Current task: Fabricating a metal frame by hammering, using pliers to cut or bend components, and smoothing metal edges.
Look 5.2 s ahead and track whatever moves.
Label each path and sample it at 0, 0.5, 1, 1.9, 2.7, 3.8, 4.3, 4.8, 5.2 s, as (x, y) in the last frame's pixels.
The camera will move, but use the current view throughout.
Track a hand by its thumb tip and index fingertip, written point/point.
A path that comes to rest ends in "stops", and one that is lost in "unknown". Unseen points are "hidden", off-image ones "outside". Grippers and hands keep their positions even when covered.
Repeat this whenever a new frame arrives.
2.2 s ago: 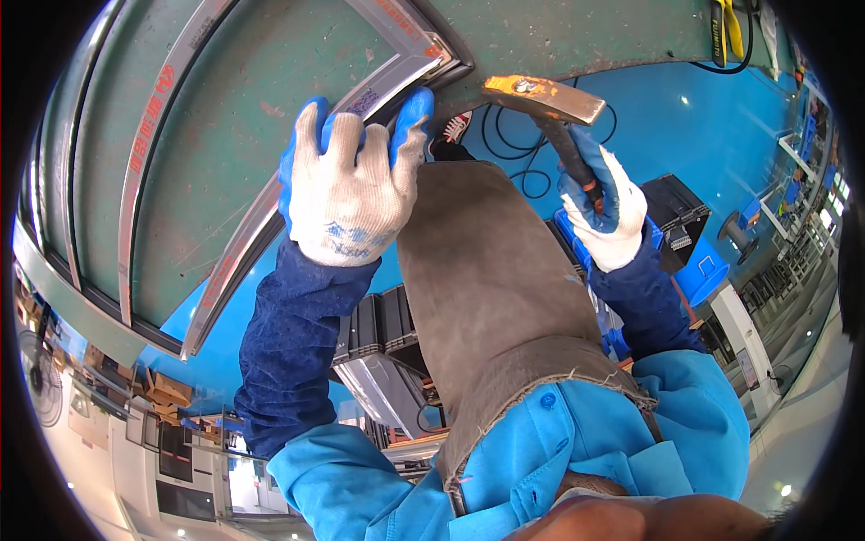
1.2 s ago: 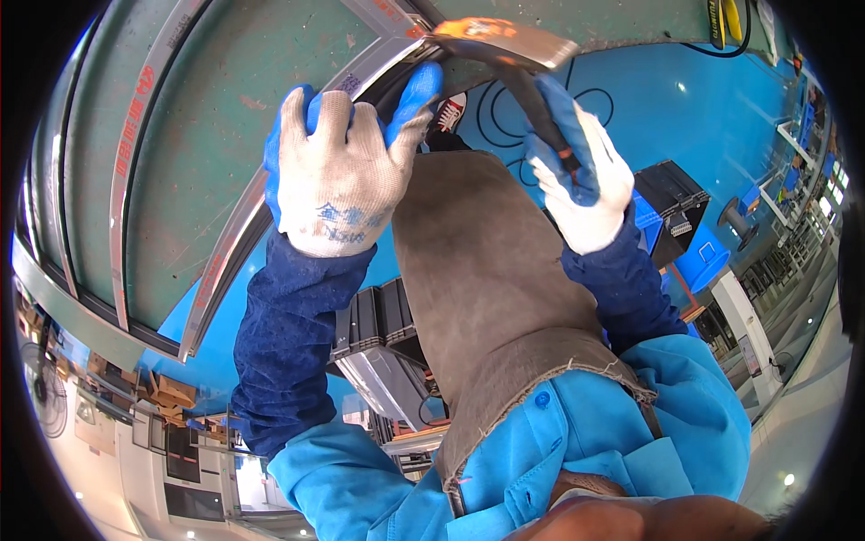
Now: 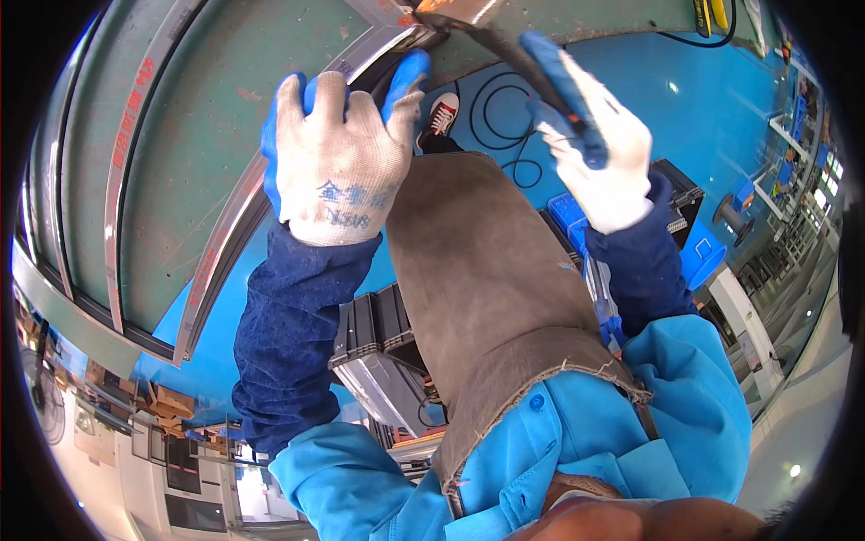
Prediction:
hammer with orange-marked head: (503, 51) (498, 31) (532, 23) (548, 16) (531, 14) (541, 68) (497, 80) (443, 87) (455, 118)
long black rubber strip: (487, 135) (481, 138) (467, 139) (503, 142) (348, 174) (269, 186) (262, 176) stops
left hand: (409, 97)/(371, 102) (411, 91)/(368, 93) (381, 82)/(387, 64) outside (367, 201)/(330, 140) (248, 206)/(245, 188) (251, 199)/(245, 188) (255, 192)/(248, 181) (257, 190)/(248, 186)
right hand: (554, 119)/(568, 49) (532, 90)/(545, 22) (538, 109)/(566, 45) (573, 100)/(600, 27) (544, 79)/(548, 14) (476, 126)/(519, 64) (478, 149)/(526, 78) (455, 157)/(499, 84) (444, 172)/(465, 100)

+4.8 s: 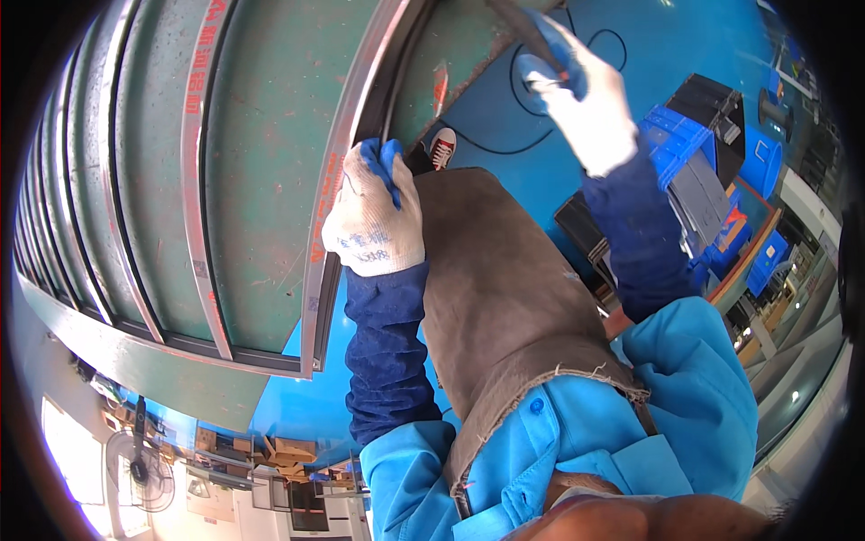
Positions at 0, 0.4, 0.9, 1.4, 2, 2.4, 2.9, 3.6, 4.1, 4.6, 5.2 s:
hammer with orange-marked head: (520, 24) (544, 39) (533, 37) (488, 34) (470, 53) (495, 87) (464, 87) (480, 140) (444, 110) (432, 113) (440, 91)
long black rubber strip: (383, 141) (383, 137) (386, 312) (367, 271) (358, 263) (353, 262) (352, 260) (351, 261) (355, 252) (354, 247) (360, 355)
left hand: (378, 154)/(369, 146) (381, 150)/(371, 148) (358, 290)/(346, 288) (347, 283)/(341, 277) (346, 281)/(343, 278) (349, 281)/(345, 279) (352, 276)/(349, 278) (355, 276)/(351, 281) (360, 268)/(350, 272) (362, 259)/(346, 262) (352, 355)/(347, 349)
right hand: (551, 73)/(558, 13) (551, 83)/(546, 24) (534, 89)/(535, 30) (519, 102)/(518, 66) (515, 133)/(511, 89) (518, 159)/(505, 113) (521, 157)/(501, 111) (513, 192)/(494, 148) (511, 173)/(486, 138) (486, 165)/(480, 120) (478, 147)/(489, 121)

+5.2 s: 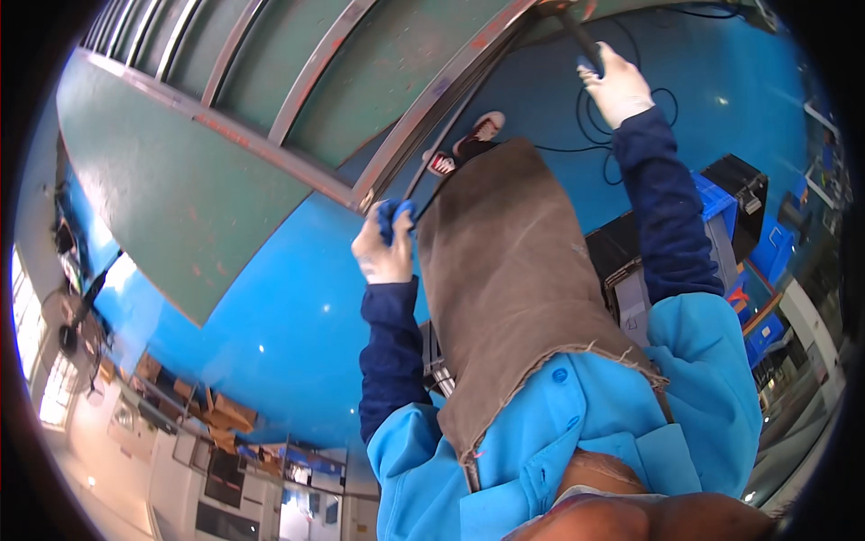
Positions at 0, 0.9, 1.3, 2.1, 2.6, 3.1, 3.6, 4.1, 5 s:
hammer with orange-marked head: (573, 27) (574, 10) (596, 16) outside (684, 8) (587, 37) (554, 28) (571, 46) (560, 53)
long black rubber strip: (414, 219) (418, 202) (411, 209) (388, 219) (402, 203) (398, 215) (378, 235) (374, 231) (382, 217)
left hand: (406, 214)/(401, 211) (385, 179)/(393, 190) (380, 198)/(386, 203) (352, 201)/(360, 210) (382, 197)/(383, 198) (375, 208)/(371, 207) (356, 210)/(344, 213) (344, 203)/(343, 210) (364, 190)/(358, 198)
right hand: (587, 71)/(597, 61) (580, 47)/(580, 38) (580, 57)/(581, 38) outside (670, 12)/(668, 4) (581, 83)/(592, 56) (573, 80)/(581, 36) (558, 90)/(559, 57) (553, 93)/(556, 68)

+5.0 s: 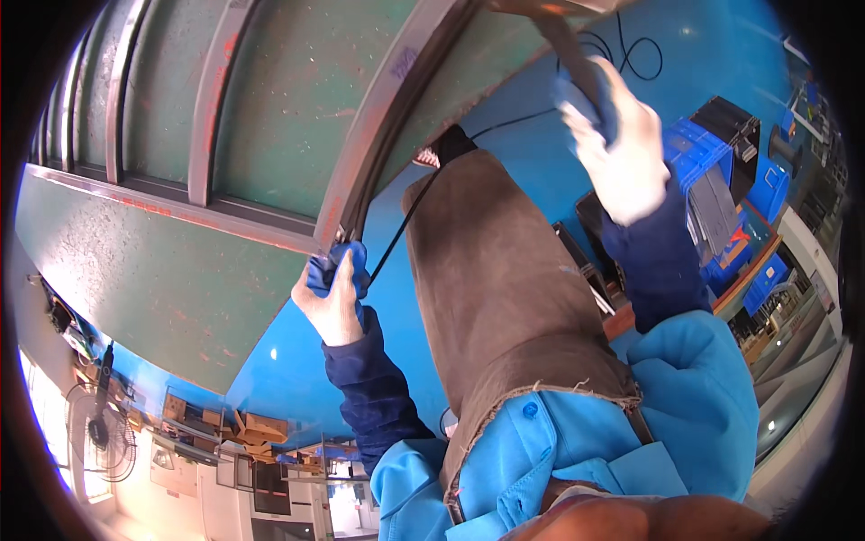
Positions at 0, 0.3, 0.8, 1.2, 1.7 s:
hammer with orange-marked head: (561, 41) (541, 48) (530, 43) (537, 82) (508, 59)
right hand: (558, 96)/(558, 61) (570, 111)/(561, 80) (569, 125)/(547, 97) (562, 140)/(544, 104) (558, 137)/(547, 104)

